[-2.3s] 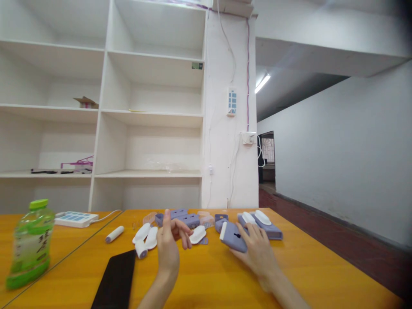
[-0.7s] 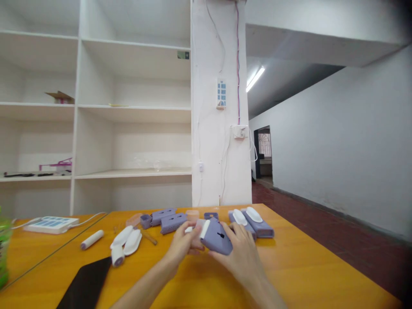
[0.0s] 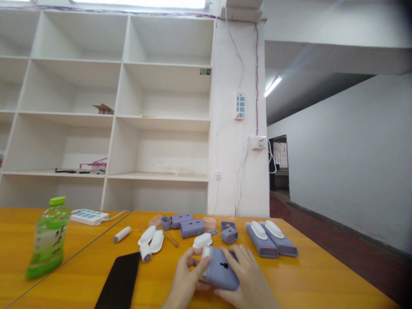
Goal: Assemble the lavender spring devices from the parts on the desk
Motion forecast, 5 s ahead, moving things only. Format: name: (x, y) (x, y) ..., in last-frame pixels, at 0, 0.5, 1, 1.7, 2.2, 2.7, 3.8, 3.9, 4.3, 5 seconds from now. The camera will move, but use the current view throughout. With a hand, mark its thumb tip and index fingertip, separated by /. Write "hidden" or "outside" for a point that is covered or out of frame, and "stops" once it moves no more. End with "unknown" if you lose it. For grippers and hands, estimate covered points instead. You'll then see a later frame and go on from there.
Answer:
lavender slotted housing with white roller: (221, 269) (222, 269) (219, 269) (233, 262) (257, 269) stops
clear plastic cap: (205, 260) (208, 258) (207, 262) (225, 255) (239, 250) stops
white oval plastic cover: (202, 241) (202, 241) (202, 241) (202, 241) (204, 241) (186, 243) (175, 248) stops
small lavender perforated plate: (209, 250) (209, 250) (209, 250) (209, 250) (209, 250) (209, 250) (211, 258) (211, 259) (208, 261) (202, 254)
small metal spring: hidden hidden hidden hidden hidden hidden hidden (221, 239) (215, 257) (203, 256)
left hand: (210, 255)/(204, 253) (213, 257)/(207, 255) (198, 247)/(199, 247) (183, 254)/(191, 243) (202, 250)/(205, 237) (181, 246)/(185, 242) unknown
right hand: (223, 292)/(220, 252) (224, 287)/(222, 254) (221, 286)/(220, 253) (235, 273)/(230, 250) (222, 275)/(216, 267) (214, 277)/(206, 265) (226, 246)/(221, 229) (225, 251)/(219, 232) (217, 260)/(209, 248) (206, 257)/(200, 258)

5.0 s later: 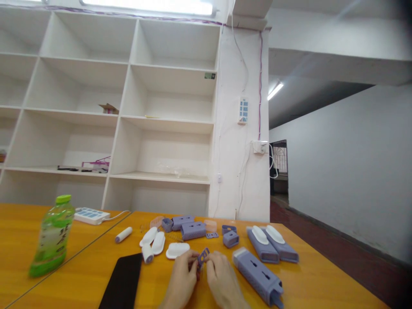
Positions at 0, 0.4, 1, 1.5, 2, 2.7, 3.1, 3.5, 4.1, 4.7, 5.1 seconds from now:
small lavender perforated plate: (203, 257) (206, 258) (205, 254) (193, 249) (199, 253) (204, 255) stops
left hand: (201, 259)/(202, 259) (204, 264)/(206, 263) (203, 265)/(207, 263) (194, 256)/(196, 257) (204, 255)/(205, 261) (204, 262)/(210, 257) (203, 260)/(210, 256) (202, 260)/(210, 254) (202, 261)/(211, 256) (204, 264)/(209, 267) (204, 265)/(208, 271)
right hand: (209, 259)/(202, 261) (207, 255)/(207, 272) (203, 257)/(208, 274) (207, 285)/(206, 277) (208, 261)/(204, 257) (207, 262)/(204, 265) (205, 259)/(204, 267) (205, 257)/(205, 268) (204, 255)/(206, 264) (205, 253)/(207, 264) (204, 259)/(204, 265)

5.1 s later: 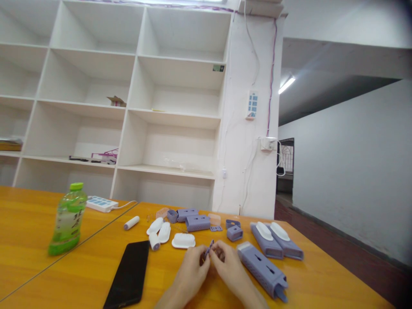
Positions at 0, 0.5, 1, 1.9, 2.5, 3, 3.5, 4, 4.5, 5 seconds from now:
small lavender perforated plate: (209, 248) (208, 247) (210, 251) (209, 252) (208, 252) (208, 256) (210, 255) (210, 254) (210, 252) (208, 250)
small metal spring: hidden (213, 247) (213, 251) (211, 253) (211, 253) (211, 257) (213, 256) (213, 255) (212, 252) (210, 251)
left hand: (210, 256)/(213, 261) (206, 254)/(205, 256) (211, 249)/(206, 257) (210, 256)/(208, 260) (207, 257)/(205, 261) (206, 265)/(207, 269) (208, 263)/(208, 268) (211, 257)/(210, 265) (212, 256)/(213, 263) (209, 253)/(212, 260)
right hand: (210, 251)/(209, 256) (213, 257)/(208, 250) (212, 257)/(209, 257) (214, 259)/(207, 254) (212, 257)/(207, 259) (214, 261)/(210, 266) (214, 260)/(209, 260) (212, 259)/(208, 259) (213, 258)/(208, 249) (215, 259)/(207, 245)

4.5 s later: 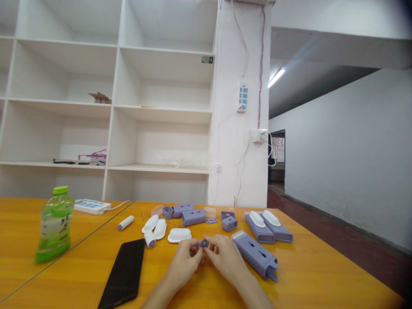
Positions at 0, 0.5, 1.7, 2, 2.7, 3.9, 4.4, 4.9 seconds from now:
small lavender perforated plate: (204, 244) (202, 242) (202, 240) (202, 238) (202, 237) (200, 233) stops
left hand: (206, 247)/(208, 253) (204, 245)/(206, 251) (205, 244)/(208, 253) (204, 243)/(205, 251) (203, 236)/(204, 245) (204, 238)/(201, 248) (206, 238)/(204, 249) (204, 235)/(202, 247)

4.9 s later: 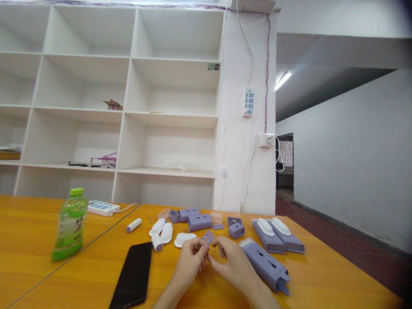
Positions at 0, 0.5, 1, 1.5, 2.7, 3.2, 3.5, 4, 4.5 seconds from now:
small lavender perforated plate: (208, 238) (212, 242) (212, 240) (211, 241) (212, 246) (212, 245) (211, 243) (210, 245) (209, 249)
left hand: (211, 241)/(209, 254) (210, 250)/(215, 247) (211, 249)/(212, 254) (213, 250)/(210, 253) (216, 250)/(208, 254) (215, 248)/(207, 253) (214, 247)/(209, 248) (211, 253)/(208, 253) (208, 255)/(205, 254)
right hand: (212, 255)/(213, 250) (214, 250)/(216, 252) (213, 246)/(216, 250) (210, 244)/(214, 251) (213, 248)/(217, 256) (212, 247)/(216, 255) (212, 247)/(215, 253) (211, 253)/(213, 256) (212, 259)/(208, 253)

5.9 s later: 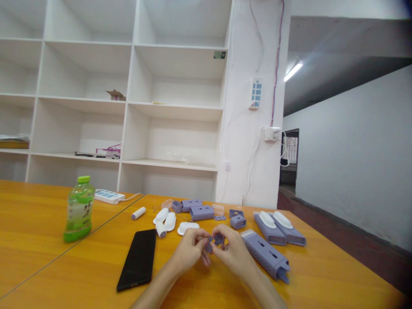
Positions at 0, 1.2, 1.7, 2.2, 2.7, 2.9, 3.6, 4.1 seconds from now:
small lavender perforated plate: (212, 243) (212, 226) (213, 227) (213, 228) (213, 228) (213, 229) (210, 228) (207, 231)
left hand: (215, 239)/(214, 243) (215, 227)/(217, 231) (214, 226)/(214, 235) (213, 228)/(212, 238) (212, 231)/(210, 239) (213, 230)/(209, 237) (210, 231)/(208, 236) (209, 227)/(203, 234)
right hand: (213, 243)/(211, 241) (214, 224)/(211, 223) (216, 224)/(210, 215) (212, 225)/(207, 223) (214, 226)/(209, 226) (215, 225)/(208, 225) (212, 225)/(204, 220) (208, 238)/(206, 226)

